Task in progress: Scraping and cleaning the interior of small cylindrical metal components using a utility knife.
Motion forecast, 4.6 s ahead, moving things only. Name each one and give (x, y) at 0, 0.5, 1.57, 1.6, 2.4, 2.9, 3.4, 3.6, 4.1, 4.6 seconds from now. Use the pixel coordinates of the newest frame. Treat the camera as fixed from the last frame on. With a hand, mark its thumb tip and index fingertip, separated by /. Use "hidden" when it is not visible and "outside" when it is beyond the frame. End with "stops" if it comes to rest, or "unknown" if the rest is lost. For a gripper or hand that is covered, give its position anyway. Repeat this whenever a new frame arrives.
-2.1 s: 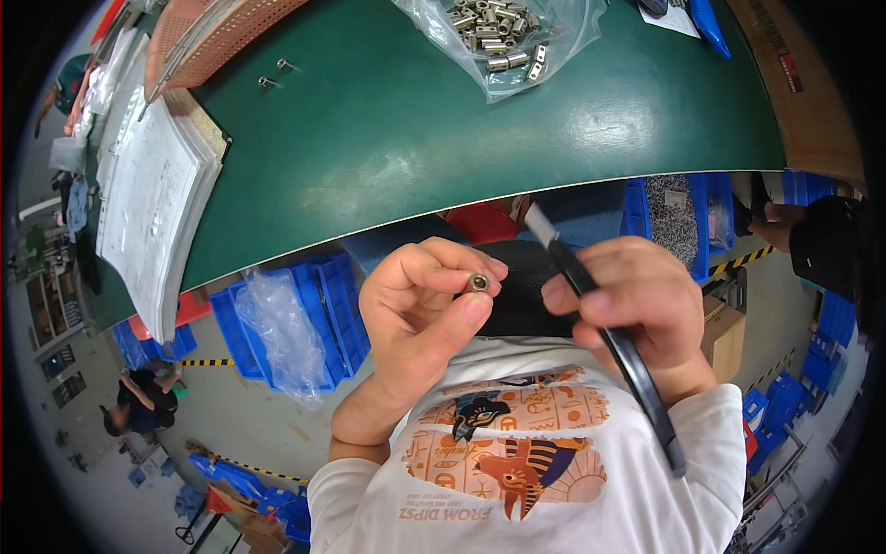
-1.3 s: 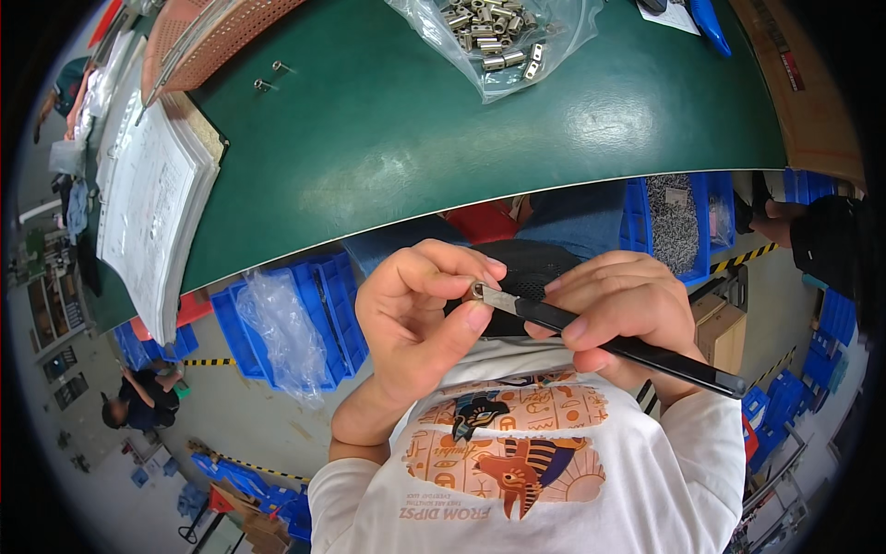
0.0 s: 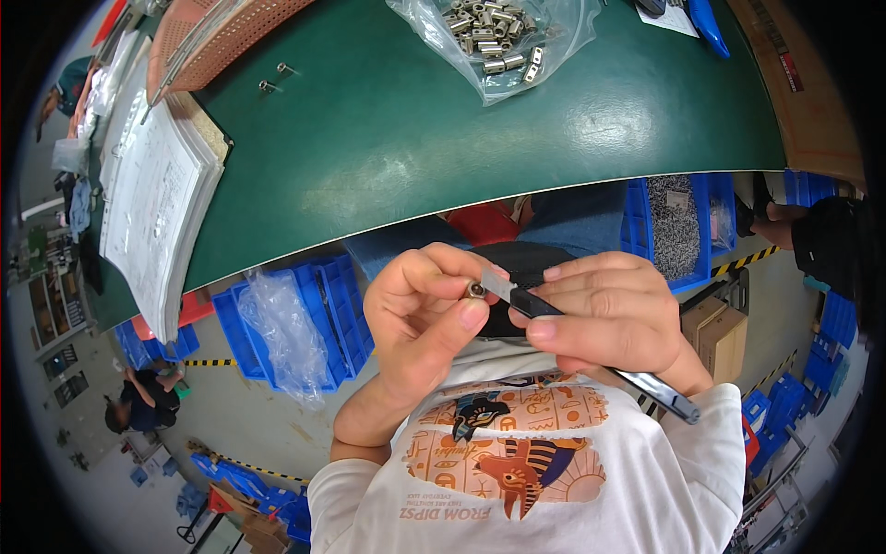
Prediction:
right hand: (548, 374)/(535, 326) (565, 381)/(545, 329) (560, 374)/(540, 332) (560, 373)/(539, 331) (552, 353)/(541, 325) unknown

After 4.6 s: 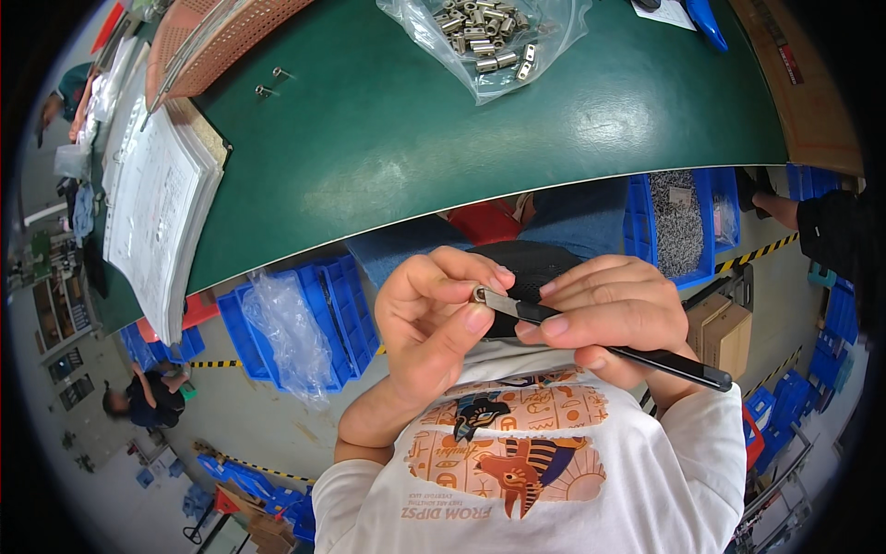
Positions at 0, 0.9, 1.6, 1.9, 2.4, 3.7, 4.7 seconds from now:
black utility knife: (605, 341) (616, 322) (618, 281) (616, 265) (592, 272) (626, 328) (619, 333)
small metal cylinder: (479, 294) (485, 298) (493, 292) (504, 308) (506, 297) (493, 288) (492, 289)
left hand: (484, 318)/(467, 298) (486, 318)/(470, 301) (484, 308)/(477, 286) (492, 327)/(490, 307) (492, 315)/(495, 297) (479, 306)/(494, 277) (478, 307)/(489, 278)
right hand: (560, 358)/(546, 330) (585, 338)/(558, 322) (620, 294)/(570, 293) (623, 262)/(587, 281) (528, 277)/(520, 264) (577, 334)/(572, 308) (580, 347)/(564, 319)

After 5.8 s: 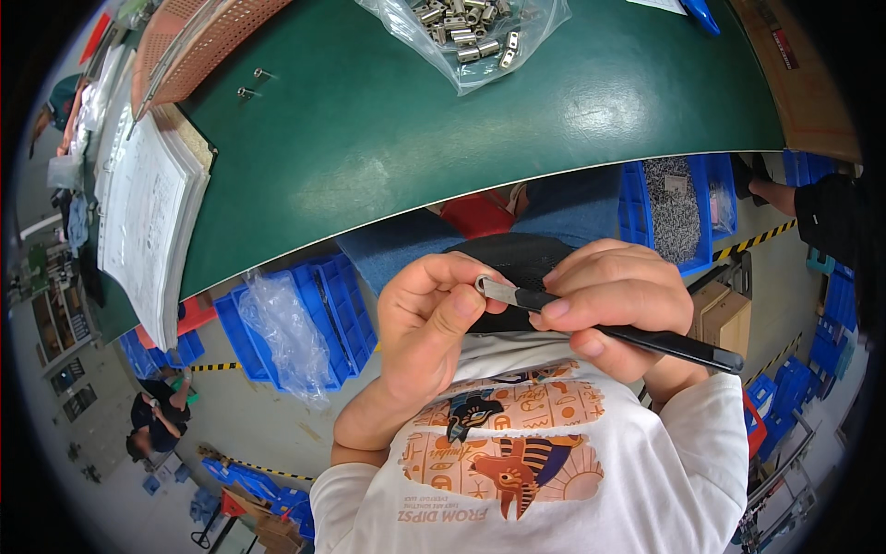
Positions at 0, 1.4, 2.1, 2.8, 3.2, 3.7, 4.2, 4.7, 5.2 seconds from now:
black utility knife: (612, 327) (610, 333) (610, 334) (611, 334) (592, 286) (580, 285) (593, 296) (610, 333) (604, 341)
right hand: (573, 343)/(554, 311) (577, 353)/(550, 317) (574, 354)/(551, 318) (577, 350)/(556, 316) (539, 317)/(537, 271) (506, 303)/(519, 264) (539, 304)/(538, 267) (572, 360)/(554, 321) (546, 354)/(545, 321)

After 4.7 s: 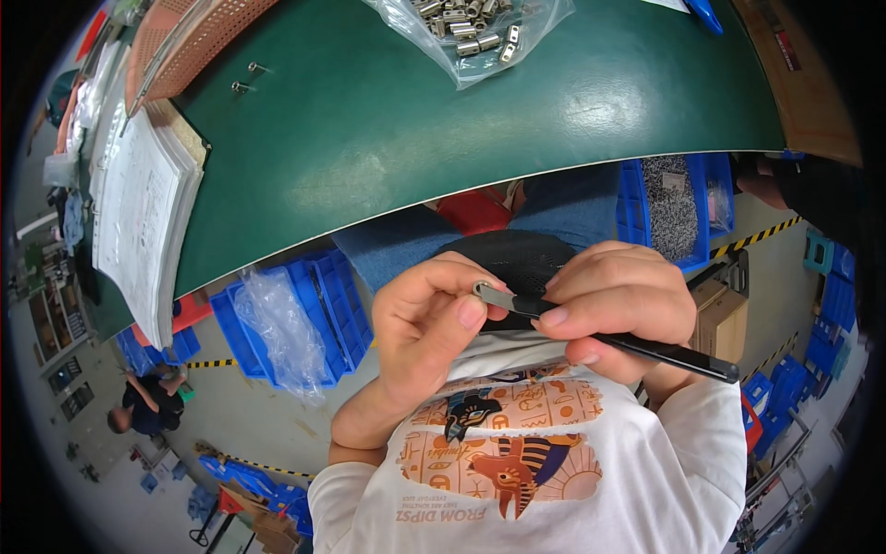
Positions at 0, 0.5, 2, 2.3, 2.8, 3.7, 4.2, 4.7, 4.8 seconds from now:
black utility knife: (609, 334) (603, 342) (604, 349) (589, 348) (604, 346) (606, 350) (597, 356) (605, 343) (604, 343)
right hand: (571, 361)/(553, 321) (544, 354)/(544, 321) (562, 371)/(549, 330) (539, 350)/(537, 322) (563, 370)/(550, 332) (565, 375)/(550, 334) (547, 358)/(543, 329) (560, 374)/(547, 333) (562, 374)/(549, 333)

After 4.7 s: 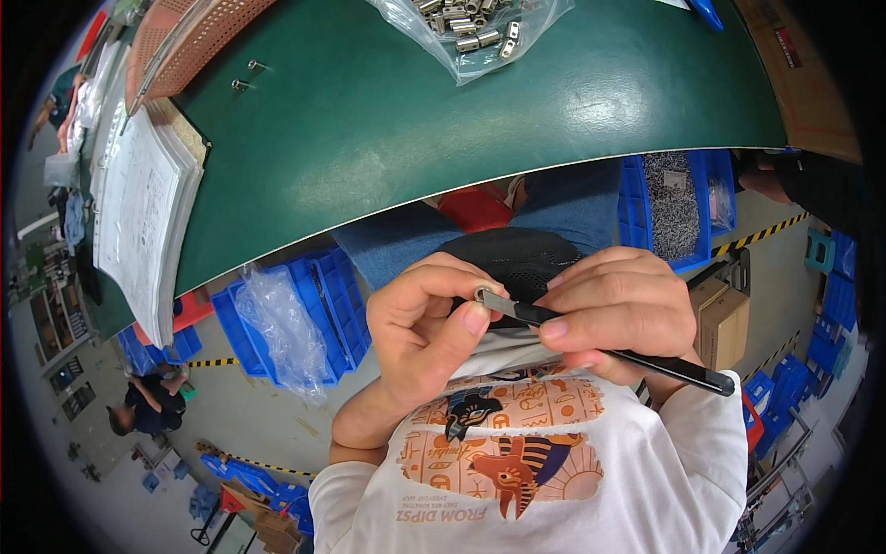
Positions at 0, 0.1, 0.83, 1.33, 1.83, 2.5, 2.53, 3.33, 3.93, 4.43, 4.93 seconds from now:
black utility knife: (608, 341) (607, 341) (607, 342) (599, 345) (581, 344) (630, 246) (630, 247) (536, 203) (591, 167) (580, 267) (586, 290)
small metal cylinder: (480, 294) (479, 295) (482, 295) (485, 287) (486, 294) (500, 301) (500, 301) (516, 339) (505, 329) (502, 314) (500, 297)
left hand: (481, 312)/(487, 292) (481, 314)/(488, 294) (482, 313)/(491, 293) (479, 302)/(488, 285) (482, 311)/(488, 291) (494, 310)/(495, 290) (494, 311)/(495, 291) (506, 348)/(505, 330) (492, 340)/(509, 331) (505, 321)/(515, 306) (496, 304)/(484, 284)
right hand: (562, 372)/(549, 331) (564, 372)/(551, 330) (564, 366)/(550, 334) (545, 343)/(542, 310) (527, 330)/(533, 300) (588, 261)/(572, 263) (582, 259)/(567, 260) (514, 262)/(510, 235) (542, 181)/(553, 160) (505, 282)/(495, 276) (517, 300)/(515, 282)

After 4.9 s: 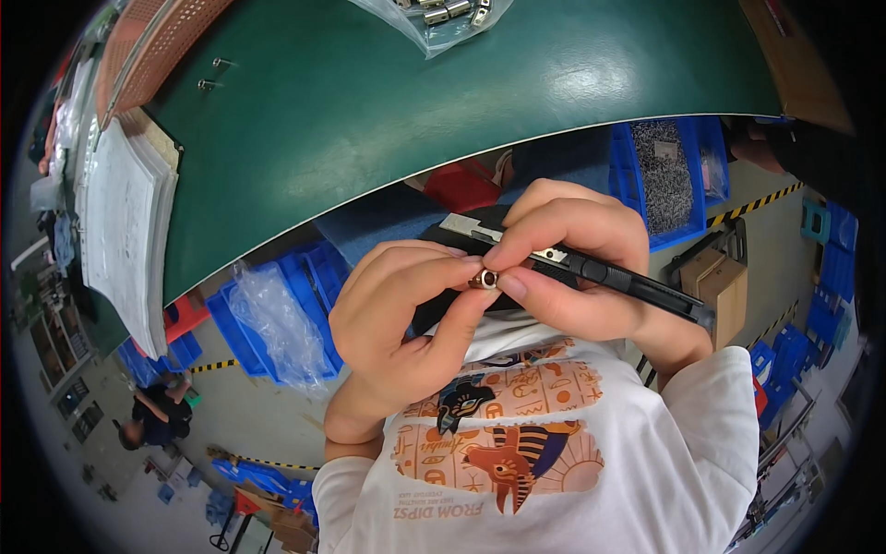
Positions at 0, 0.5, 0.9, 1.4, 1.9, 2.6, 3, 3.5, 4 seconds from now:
black utility knife: (579, 266) (576, 266) (572, 284) (567, 273) (629, 168) (625, 128) (667, 172) (609, 228) (564, 274)
small metal cylinder: (485, 280) (485, 278) (481, 291) (460, 259) (210, 116) (189, 107) stops
small metal cylinder: hidden hidden hidden hidden hidden hidden hidden (418, 196) (419, 231)
left hand: (485, 286)/(468, 266) (473, 278)/(471, 264) (467, 274)/(469, 263) (469, 266)/(461, 237) (224, 116)/(215, 120) (453, 52)/(453, 39) (404, 43)/(411, 25) (419, 205)/(407, 176) (411, 257)/(399, 219)
right hand: (506, 281)/(502, 262) (502, 276)/(499, 261) (505, 285)/(499, 270) (496, 263)/(492, 244) (572, 143)/(569, 130) (588, 153)/(629, 28) (630, 199)/(611, 115) (568, 219)/(565, 196) (520, 277)/(513, 224)

